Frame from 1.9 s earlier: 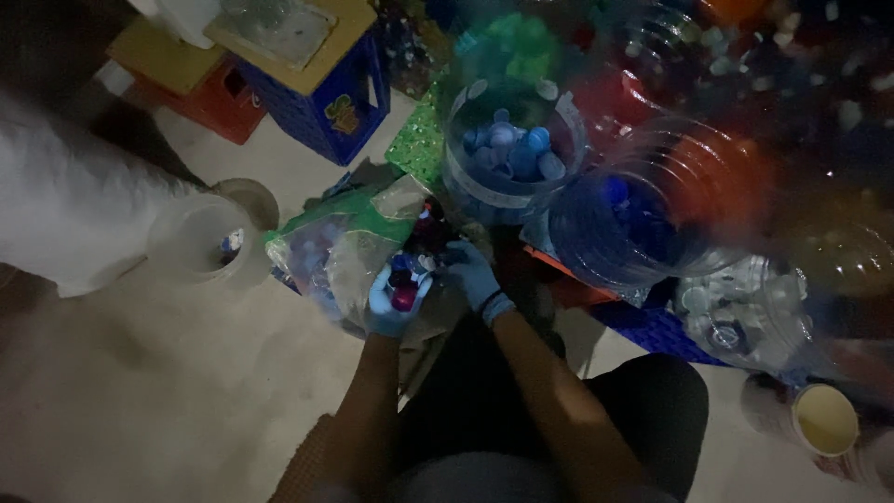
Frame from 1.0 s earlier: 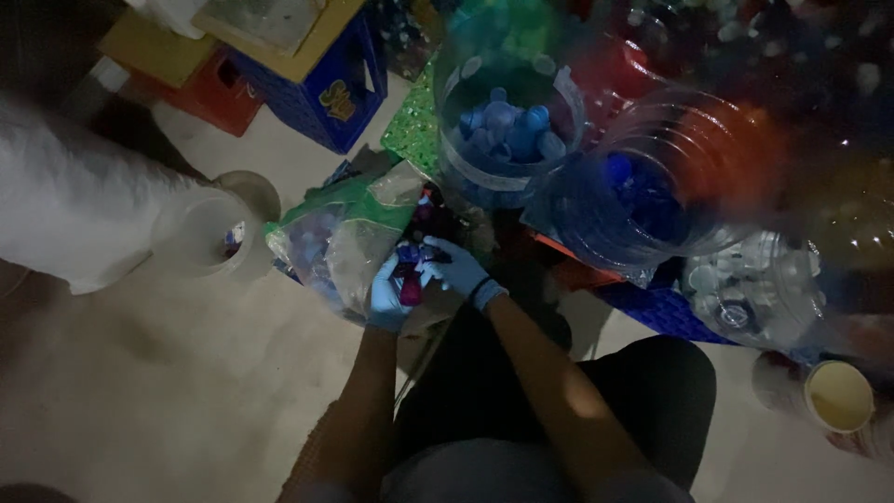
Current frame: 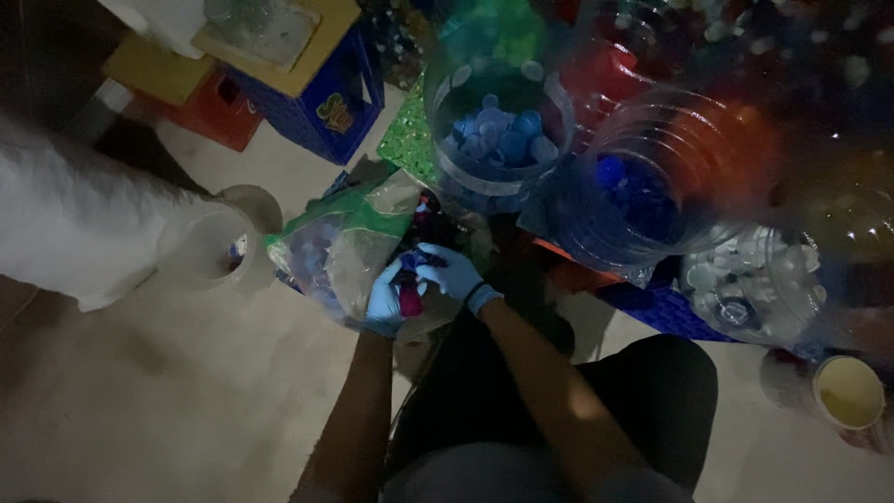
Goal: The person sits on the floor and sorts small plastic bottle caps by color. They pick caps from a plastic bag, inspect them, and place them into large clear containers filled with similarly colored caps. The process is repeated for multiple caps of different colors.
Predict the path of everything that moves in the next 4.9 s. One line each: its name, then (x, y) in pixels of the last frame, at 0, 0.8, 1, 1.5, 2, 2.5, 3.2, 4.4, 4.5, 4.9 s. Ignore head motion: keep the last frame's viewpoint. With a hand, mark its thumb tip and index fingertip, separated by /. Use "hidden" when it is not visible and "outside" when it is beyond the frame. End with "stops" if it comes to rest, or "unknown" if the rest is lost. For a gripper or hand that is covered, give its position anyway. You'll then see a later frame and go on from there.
bunch of dark blue caps: (412, 261) (421, 266) (423, 265) (426, 256) (434, 250) (489, 242) hidden hidden hidden hidden
dark blue cap: hidden hidden hidden hidden hidden (409, 261) (404, 264) (414, 247) (426, 242) (545, 209)
left hand: (404, 256)/(411, 258) (414, 252)/(418, 260) (418, 248)/(420, 256) (432, 240)/(422, 252) (424, 244)/(428, 253) (405, 244)/(417, 250) (397, 249)/(414, 253) (412, 240)/(424, 252) (411, 240)/(423, 253) (402, 240)/(415, 249)
right hand: (418, 266)/(420, 248) (411, 275)/(415, 251) (414, 270)/(420, 245) (417, 261)/(420, 245) (429, 251)/(438, 238) (495, 229)/(502, 218) (748, 162)/(725, 159) (416, 244)/(418, 228) (421, 242)/(422, 225) (545, 219)/(551, 202)

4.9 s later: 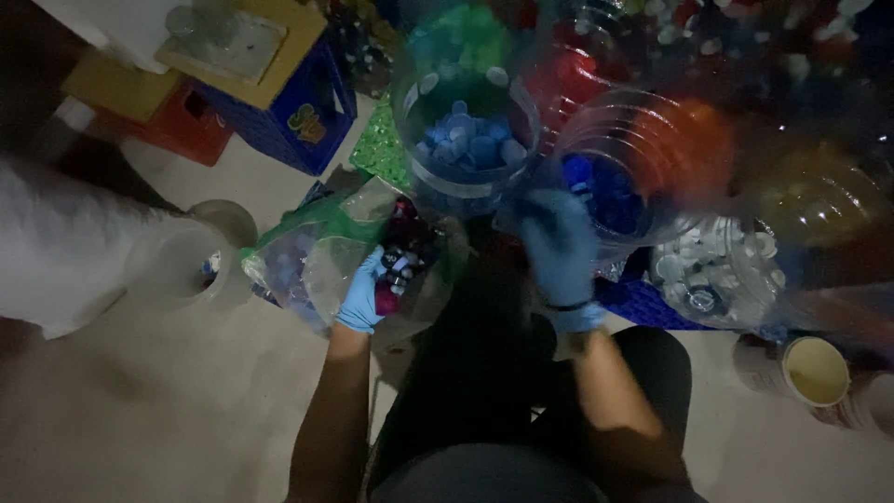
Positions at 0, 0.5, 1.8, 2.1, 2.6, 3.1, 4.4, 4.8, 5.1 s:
left hand: (384, 245)/(398, 254) (382, 243)/(400, 252) (394, 243)/(403, 257) (403, 245)/(407, 249) (399, 246)/(403, 255) (393, 248)/(382, 255) (402, 241)/(396, 226) (383, 233)/(404, 234) (409, 257)/(398, 236)
right hand: (522, 217)/(527, 200) (578, 212)/(586, 193) (414, 253)/(413, 246) (415, 251)/(412, 247) (399, 263)/(402, 249) (409, 250)/(412, 247) (419, 242)/(421, 240) (420, 250)/(419, 242) (415, 247)/(424, 237)

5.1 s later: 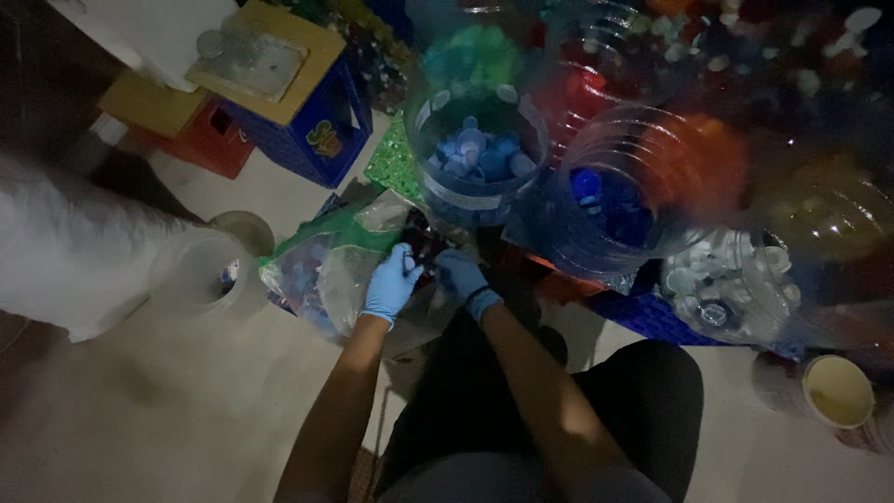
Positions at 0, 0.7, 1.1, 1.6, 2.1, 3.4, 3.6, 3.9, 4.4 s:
small bunch of light blue caps: (409, 263) (416, 272) (417, 276) (416, 242) hidden hidden hidden hidden hidden
light blue cap: hidden hidden hidden hidden hidden (413, 239) (422, 165) (472, 140) hidden
left hand: (421, 269)/(410, 249) (429, 279)/(423, 260) (420, 265)/(420, 259) (429, 241)/(430, 235) (451, 141)/(444, 101) (423, 244)/(412, 245) (444, 175)/(423, 174) (456, 159)/(449, 127) (383, 286)/(379, 287)
right hand: (428, 259)/(436, 249) (432, 264)/(426, 255) (427, 266)/(428, 255) (431, 264)/(427, 249) (438, 258)/(434, 247) (430, 251)/(432, 257) (449, 247)/(440, 247) (450, 256)/(437, 247) (442, 253)/(440, 246)

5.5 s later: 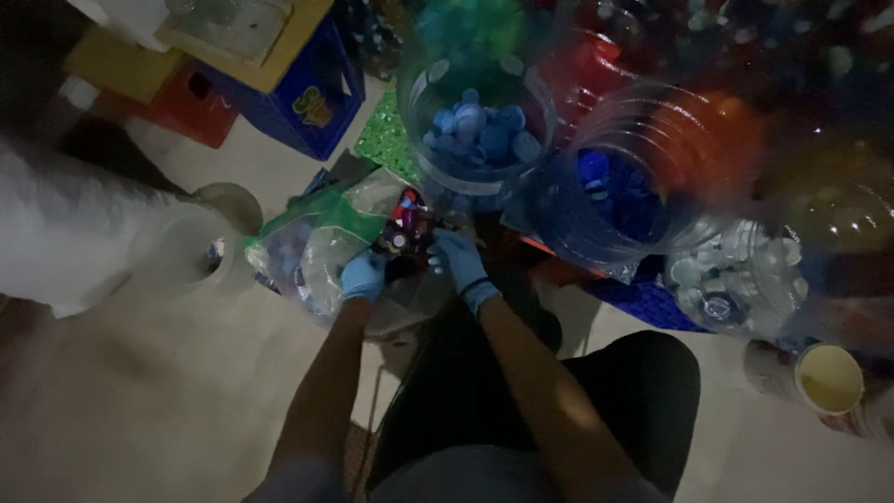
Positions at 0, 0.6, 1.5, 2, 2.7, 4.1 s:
left hand: (385, 256)/(380, 259) (462, 151)/(450, 126) (371, 260)/(369, 258) (369, 266)/(366, 261) (375, 266)/(372, 267) (408, 250)/(401, 261)

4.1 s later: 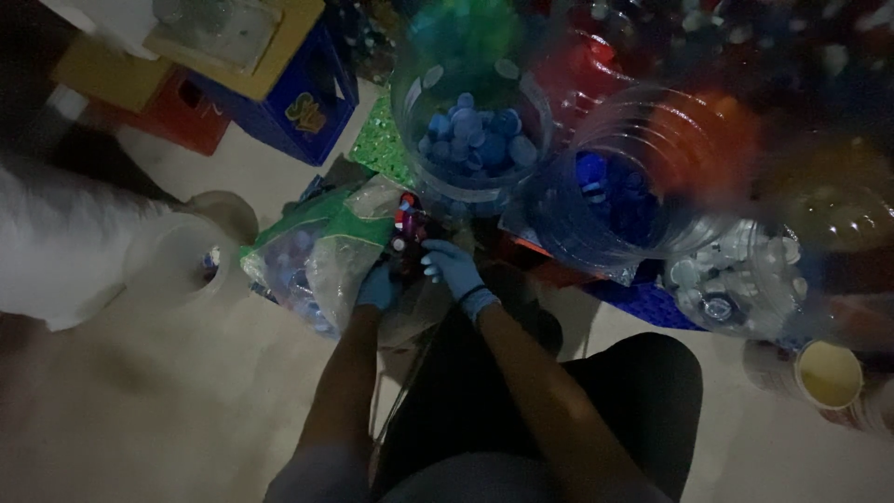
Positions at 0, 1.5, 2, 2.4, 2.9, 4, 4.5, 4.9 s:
light blue cap: hidden (402, 265) (385, 254) (439, 114) hidden hidden hidden hidden
left hand: (404, 258)/(398, 269) (410, 268)/(407, 248) (385, 245)/(386, 240) (457, 132)/(437, 98) (389, 196)/(389, 190) (368, 288)/(360, 273) (401, 285)/(394, 264) (399, 283)/(386, 266)
right hand: (431, 255)/(425, 245) (416, 253)/(413, 246) (424, 246)/(413, 247) (420, 255)/(412, 251) (429, 261)/(419, 251) (478, 207)/(470, 203) (413, 297)/(388, 280) (405, 292)/(404, 297)

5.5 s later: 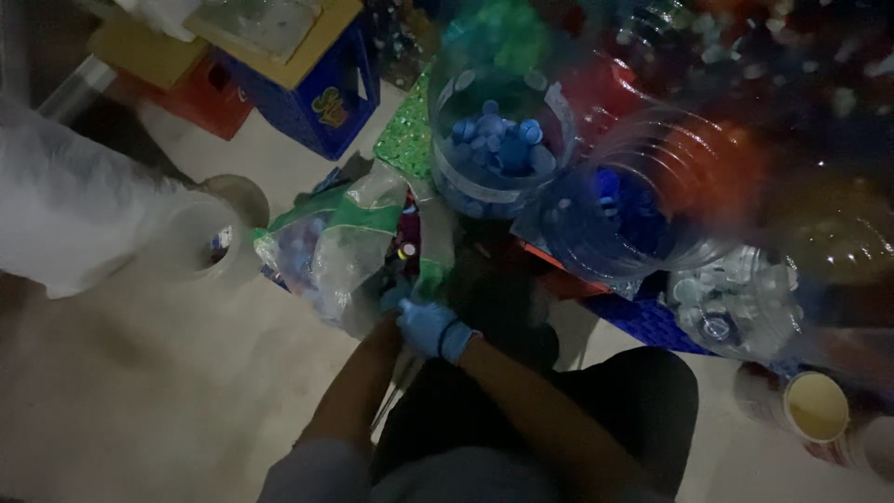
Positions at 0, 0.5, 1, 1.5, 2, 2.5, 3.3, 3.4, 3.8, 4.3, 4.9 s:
clear and green plastic bag of caps: (356, 251) (358, 253) (350, 257) (355, 264) (359, 268) (361, 264) (358, 269) (357, 267) (349, 253) (353, 272) (362, 276)
left hand: (408, 293)/(383, 273) (401, 281)/(401, 264) (415, 263)/(406, 264) (377, 265)/(369, 269) (341, 257)/(334, 260) (370, 272)/(362, 262) (307, 251)/(304, 255) (294, 220)/(303, 234) (281, 191)/(295, 204) (271, 229)/(273, 240) (364, 297)/(362, 268)
right hand: (403, 325)/(401, 318) (405, 343)/(405, 332) (395, 345)/(402, 335) (399, 345)/(416, 343) (429, 286)/(442, 287) (454, 268)/(460, 266) (411, 233)/(407, 241) (410, 217)/(401, 225) (413, 195)/(405, 192) (426, 224)/(418, 223) (453, 259)/(461, 253)

